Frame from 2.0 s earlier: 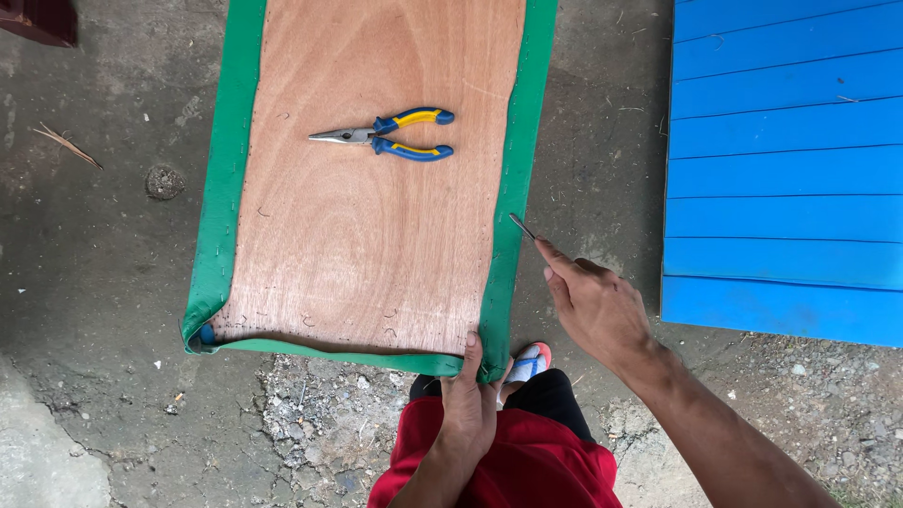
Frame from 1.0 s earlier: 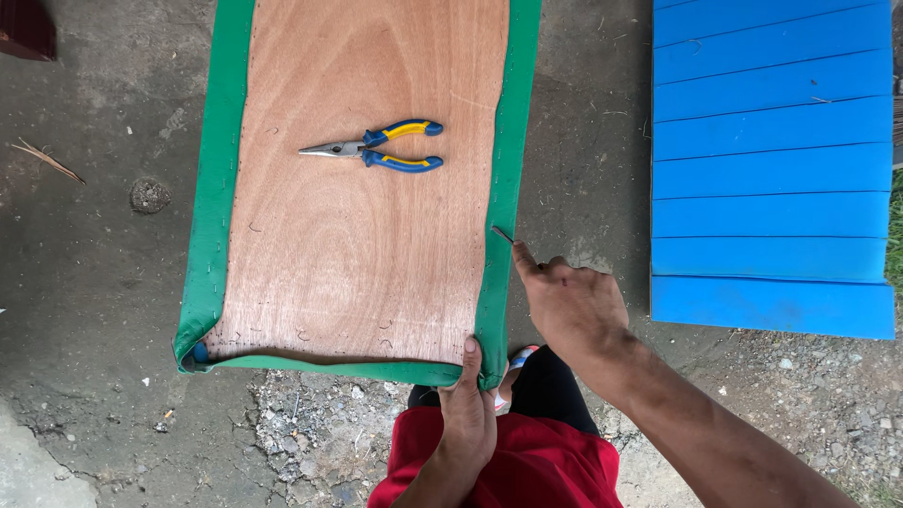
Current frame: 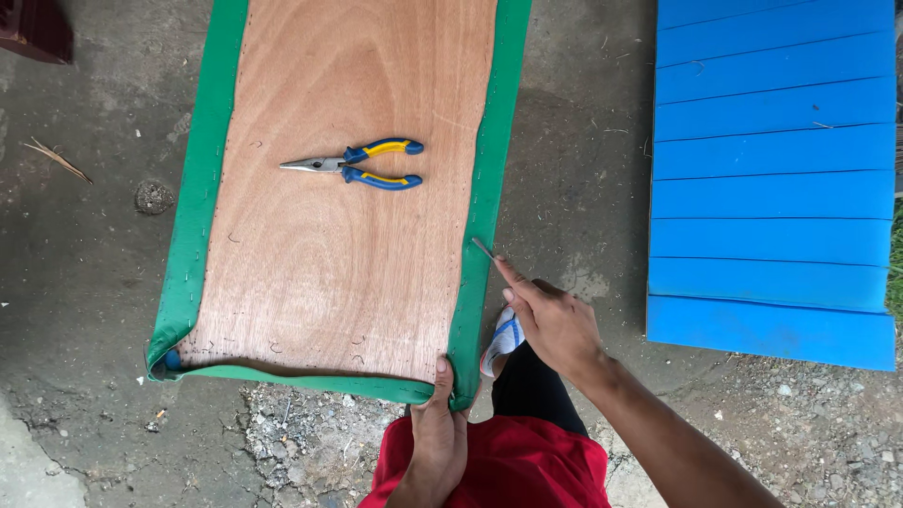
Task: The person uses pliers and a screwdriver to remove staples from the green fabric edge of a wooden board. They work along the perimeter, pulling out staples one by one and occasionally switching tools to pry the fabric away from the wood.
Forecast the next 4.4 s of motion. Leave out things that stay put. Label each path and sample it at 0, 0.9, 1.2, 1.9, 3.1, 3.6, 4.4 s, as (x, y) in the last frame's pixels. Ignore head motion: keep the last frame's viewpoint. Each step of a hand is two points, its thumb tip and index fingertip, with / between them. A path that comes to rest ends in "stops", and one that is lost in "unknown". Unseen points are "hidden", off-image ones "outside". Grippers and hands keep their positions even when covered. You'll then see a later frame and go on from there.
plywood board with green fabric edging: (353, 165) (342, 167) (349, 169) (352, 179) (357, 181) (361, 182) (364, 162)
flathead screwdriver: (498, 261) (493, 240) (492, 236) (495, 247) (494, 247) (512, 228) (509, 226)
left hand: (440, 365)/(445, 348) (441, 363)/(443, 349) (444, 362)/(448, 350) (441, 367)/(443, 355) (442, 374)/(445, 366) (442, 377)/(447, 374) (436, 176)/(404, 136)
right hand: (508, 293)/(502, 253) (516, 282)/(500, 234) (502, 269)/(493, 229) (509, 276)/(495, 238) (515, 282)/(498, 242) (526, 266)/(518, 224) (527, 257)/(509, 223)

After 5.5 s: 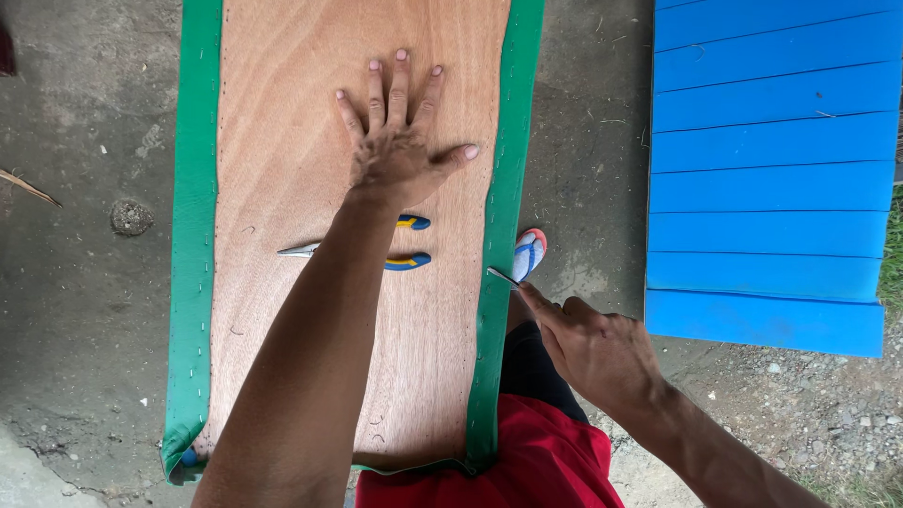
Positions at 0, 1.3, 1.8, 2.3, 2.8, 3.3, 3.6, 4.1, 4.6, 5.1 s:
plywood board with green fabric edging: (354, 223) (357, 233) (357, 234) (362, 236) (363, 237) (363, 238) (361, 239) stops
flathead screwdriver: (521, 288) (526, 303) (527, 305) (525, 305) (527, 306) (526, 308) (525, 310) (527, 310) (529, 287) (517, 284)
left hand: (479, 156)/(439, 69) (188, 164)/(187, 203) (187, 160)/(176, 207) (194, 158)/(185, 208) (195, 160)/(184, 208) (196, 160)/(187, 209) (192, 162)/(184, 212) stops
right hand: (543, 324)/(523, 285) (550, 335)/(530, 297) (565, 337)/(527, 300) (540, 343)/(525, 301) (550, 348)/(529, 305) (547, 349)/(528, 305) (548, 350)/(527, 304) (533, 341)/(524, 298) (544, 325)/(530, 283) (543, 320)/(520, 285)

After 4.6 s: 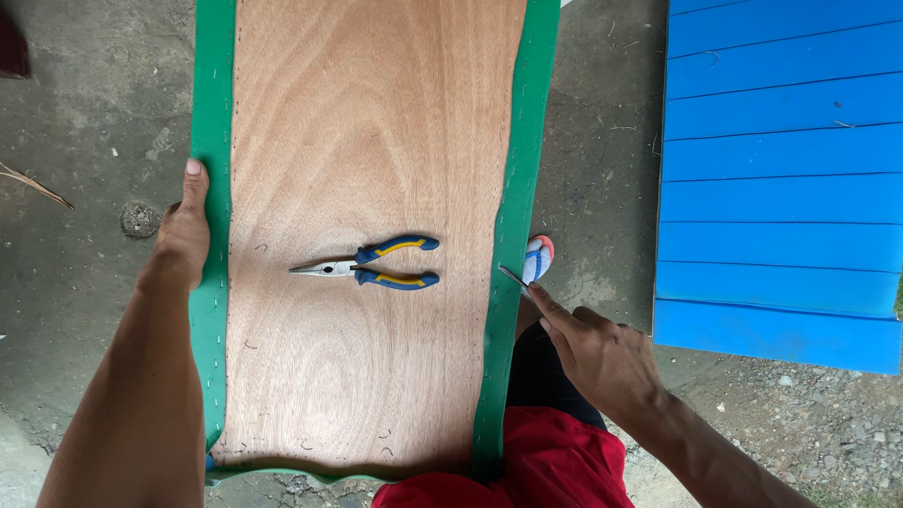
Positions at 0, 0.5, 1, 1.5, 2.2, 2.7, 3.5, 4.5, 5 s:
flathead screwdriver: (532, 289) (520, 286) (531, 294) (527, 294) (528, 290) (530, 288) (533, 251) (531, 260) (534, 252)
right hand: (546, 327)/(533, 286) (546, 322)/(523, 286) (549, 334)/(534, 289) (539, 325)/(527, 285) (541, 324)/(529, 282) (547, 324)/(534, 285) (549, 286)/(537, 245) (541, 287)/(535, 248) (548, 291)/(538, 254)

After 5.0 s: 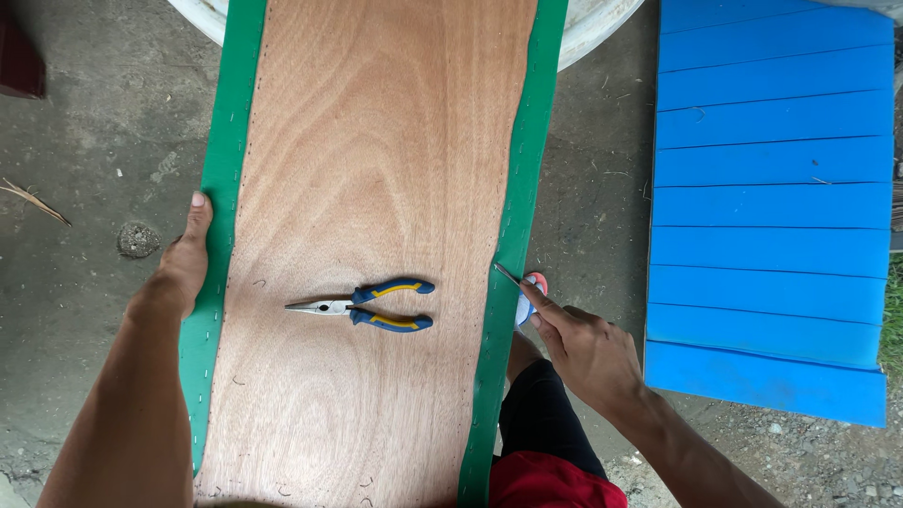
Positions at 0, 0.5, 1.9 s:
flathead screwdriver: (525, 286) (527, 308) (525, 306)
right hand: (538, 326)/(529, 289) (543, 346)/(531, 304) (540, 345)/(527, 302)

